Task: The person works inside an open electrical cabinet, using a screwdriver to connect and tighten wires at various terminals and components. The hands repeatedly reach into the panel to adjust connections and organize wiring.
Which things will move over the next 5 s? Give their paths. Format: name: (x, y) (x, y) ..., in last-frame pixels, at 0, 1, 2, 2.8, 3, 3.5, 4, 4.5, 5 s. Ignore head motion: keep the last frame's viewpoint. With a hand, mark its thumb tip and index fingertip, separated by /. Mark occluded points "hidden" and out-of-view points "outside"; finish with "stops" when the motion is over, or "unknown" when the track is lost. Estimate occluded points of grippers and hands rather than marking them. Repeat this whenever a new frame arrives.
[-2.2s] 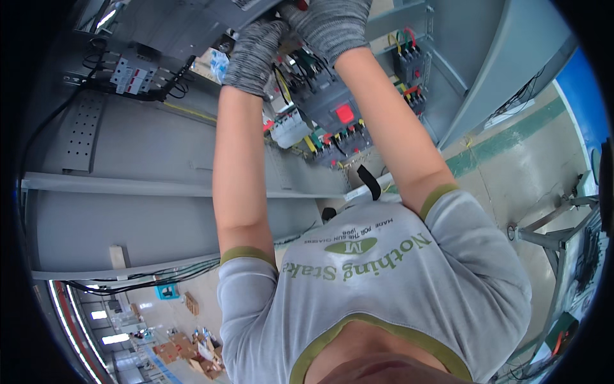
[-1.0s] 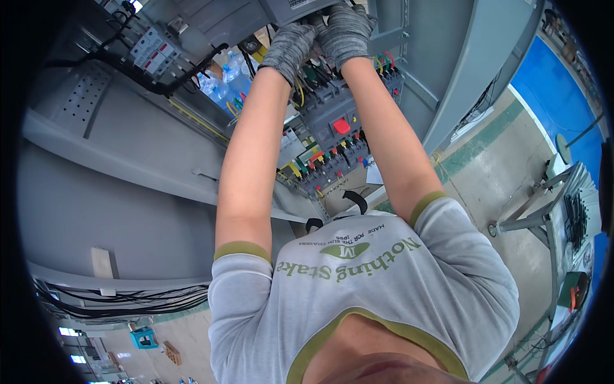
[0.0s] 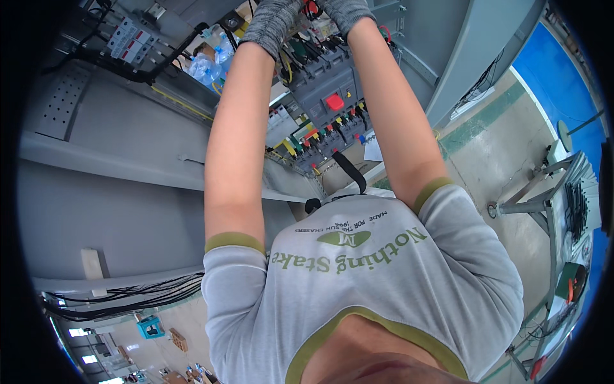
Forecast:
left hand: (295, 7)/(291, 0) (282, 9)/(284, 7) (289, 7)/(287, 10) (293, 6)/(291, 9) (295, 7)/(293, 9) (297, 10)/(285, 8) (289, 11)/(285, 10) stops
right hand: outside outside outside outside outside (340, 12)/(340, 11) (345, 22)/(346, 19) (337, 22)/(336, 20) (344, 13)/(342, 13)

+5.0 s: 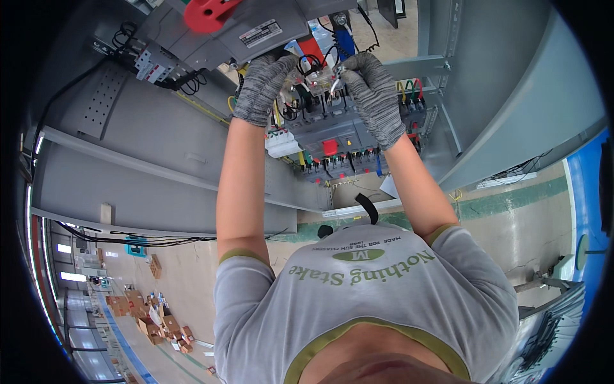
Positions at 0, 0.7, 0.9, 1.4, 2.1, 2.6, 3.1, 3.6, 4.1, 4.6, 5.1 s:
thin black wire with white sleeve and metal lug: (336, 81) (329, 49) (330, 46) (311, 52) (317, 38) (312, 39) hidden hidden hidden hidden hidden
left hand: (298, 60)/(295, 56) (308, 63)/(301, 46) (310, 77)/(297, 50) (304, 53)/(297, 42) (293, 41)/(284, 33) (295, 43)/(283, 31) (297, 34)/(280, 28) (304, 41)/(293, 44) (298, 33)/(283, 31) (309, 29)/(296, 33) (299, 27)/(283, 23)
right hand: (346, 72)/(346, 70) (338, 37)/(341, 35) (337, 35)/(339, 33) (334, 36)/(336, 34) (343, 55)/(340, 55) (322, 40)/(322, 31) (324, 38)/(332, 32) (314, 41)/(319, 34) (314, 31)/(321, 26) (428, 99)/(425, 97) (413, 145)/(405, 131)

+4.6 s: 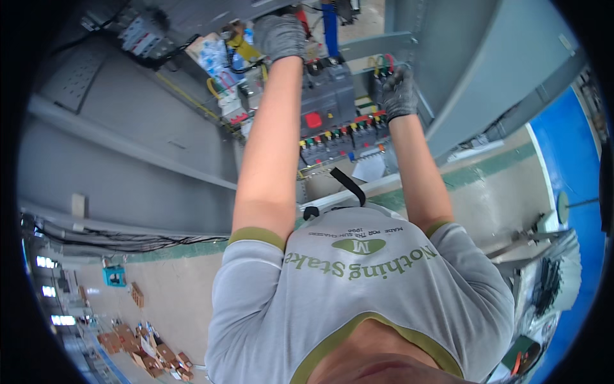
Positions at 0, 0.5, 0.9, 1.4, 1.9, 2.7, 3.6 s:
left hand: (289, 10)/(274, 16) (283, 6)/(264, 6) (282, 11)/(266, 10) (286, 15)/(273, 15) (293, 15)/(287, 3) (310, 23)/(313, 24) (285, 12)/(276, 13)
right hand: (397, 67)/(394, 67) (391, 107)/(381, 96) (380, 109)/(373, 104) (321, 23)/(321, 23) outside (306, 2)/outside (304, 4)/outside

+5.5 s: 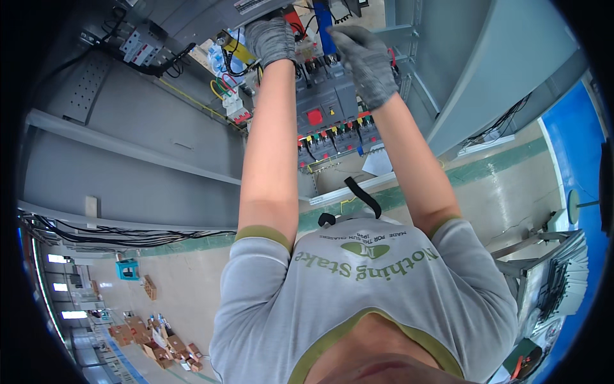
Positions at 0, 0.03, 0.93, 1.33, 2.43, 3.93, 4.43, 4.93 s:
left hand: (274, 9)/(259, 8) (275, 6)/(258, 6) (284, 11)/(265, 12) (277, 9)/(265, 9) (283, 9)/(267, 11) (292, 12)/(285, 16) (295, 12)/(286, 15) (287, 13)/(283, 17)
right hand: (340, 38)/(334, 35) (329, 30)/(322, 26) (287, 3)/outside outside (368, 67)/(363, 63) (292, 1)/outside (305, 8)/outside (316, 20)/(307, 8)

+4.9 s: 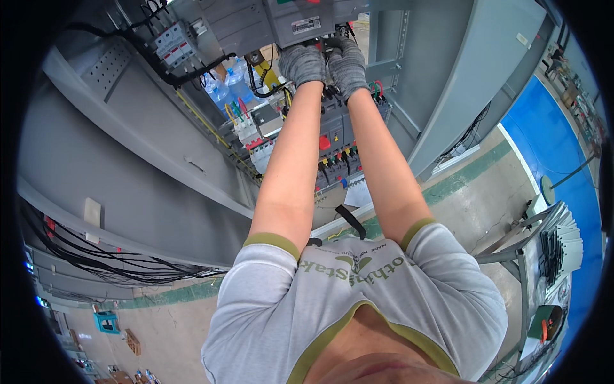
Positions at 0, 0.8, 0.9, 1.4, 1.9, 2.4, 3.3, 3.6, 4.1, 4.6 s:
left hand: (309, 44)/(302, 48) (309, 45)/(303, 49) (309, 44)/(302, 48) (313, 40)/(302, 42) (310, 43)/(307, 39) (312, 42)/(305, 40) (315, 43)/(310, 43) stops
right hand: (334, 53)/(326, 41) (337, 51)/(328, 40) (334, 48)/(327, 39) (322, 38)/(330, 27) (316, 40)/(330, 32) (327, 49)/(329, 39) (317, 39)/(330, 35) stops

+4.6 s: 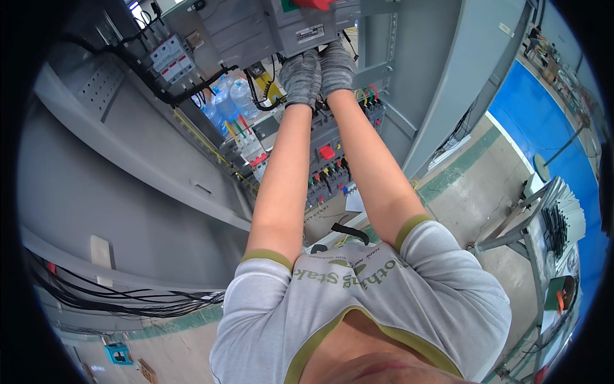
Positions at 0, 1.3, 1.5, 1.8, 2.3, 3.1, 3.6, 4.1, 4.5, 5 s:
left hand: (311, 50)/(305, 48) (309, 70)/(299, 58) (304, 72)/(294, 56) (318, 84)/(315, 61) (334, 82)/(330, 59) (324, 62)/(319, 51) (279, 123)/(265, 112) (282, 78)/(272, 62) (281, 92)/(275, 72) (271, 97)/(275, 81)
right hand: (314, 50)/(323, 47) (386, 143)/(386, 141) (387, 197)/(385, 196) (381, 216)/(378, 215) (383, 218)/(381, 217) (382, 219)/(381, 218) (378, 221)/(376, 218) (325, 85)/(325, 74) (316, 70)/(316, 59) (314, 86)/(310, 77)

